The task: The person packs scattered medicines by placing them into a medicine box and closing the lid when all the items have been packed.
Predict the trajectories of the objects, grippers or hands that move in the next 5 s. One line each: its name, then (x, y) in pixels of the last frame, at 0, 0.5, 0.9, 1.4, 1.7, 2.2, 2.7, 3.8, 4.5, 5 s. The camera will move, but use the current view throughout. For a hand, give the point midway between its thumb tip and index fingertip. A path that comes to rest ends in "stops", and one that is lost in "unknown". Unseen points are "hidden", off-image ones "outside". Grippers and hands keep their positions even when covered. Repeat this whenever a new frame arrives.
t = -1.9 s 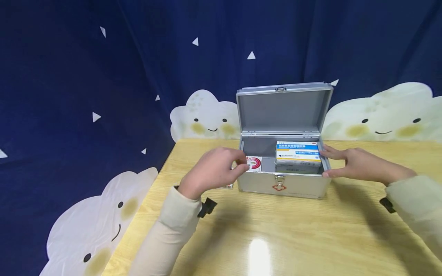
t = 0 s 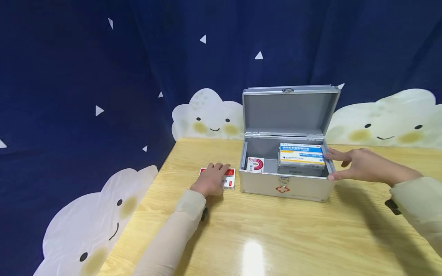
red and white medicine carton: (220, 179) (219, 178) (218, 177) (213, 176) (210, 175) (212, 170) (214, 167) (217, 154) (238, 143) (248, 138)
left hand: (227, 176) (233, 181) (233, 181) (227, 179) (223, 175) (219, 169) (221, 160) (219, 140) (238, 125) (248, 121)

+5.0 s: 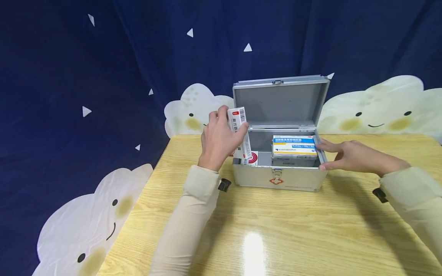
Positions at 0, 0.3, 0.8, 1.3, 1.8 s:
red and white medicine carton: (240, 133) (248, 131) (259, 133) (258, 138) (264, 143)
left hand: (239, 116) (247, 113) (260, 119) (261, 122) (265, 130)

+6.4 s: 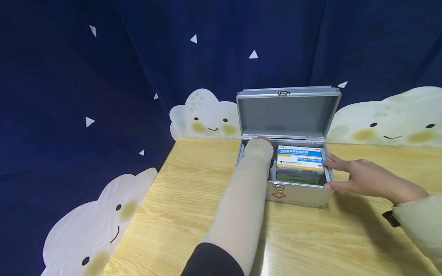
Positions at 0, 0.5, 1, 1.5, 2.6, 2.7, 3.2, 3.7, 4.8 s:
right hand: (326, 173) (325, 173) (325, 172) (325, 172) (325, 170) (327, 172) (328, 171) (330, 168) (341, 112)

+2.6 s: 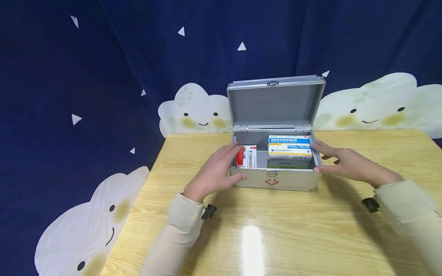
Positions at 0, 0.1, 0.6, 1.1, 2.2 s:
left hand: (245, 160) (247, 161) (243, 166) (244, 162) (228, 116)
right hand: (314, 156) (315, 157) (316, 157) (318, 154) (326, 99)

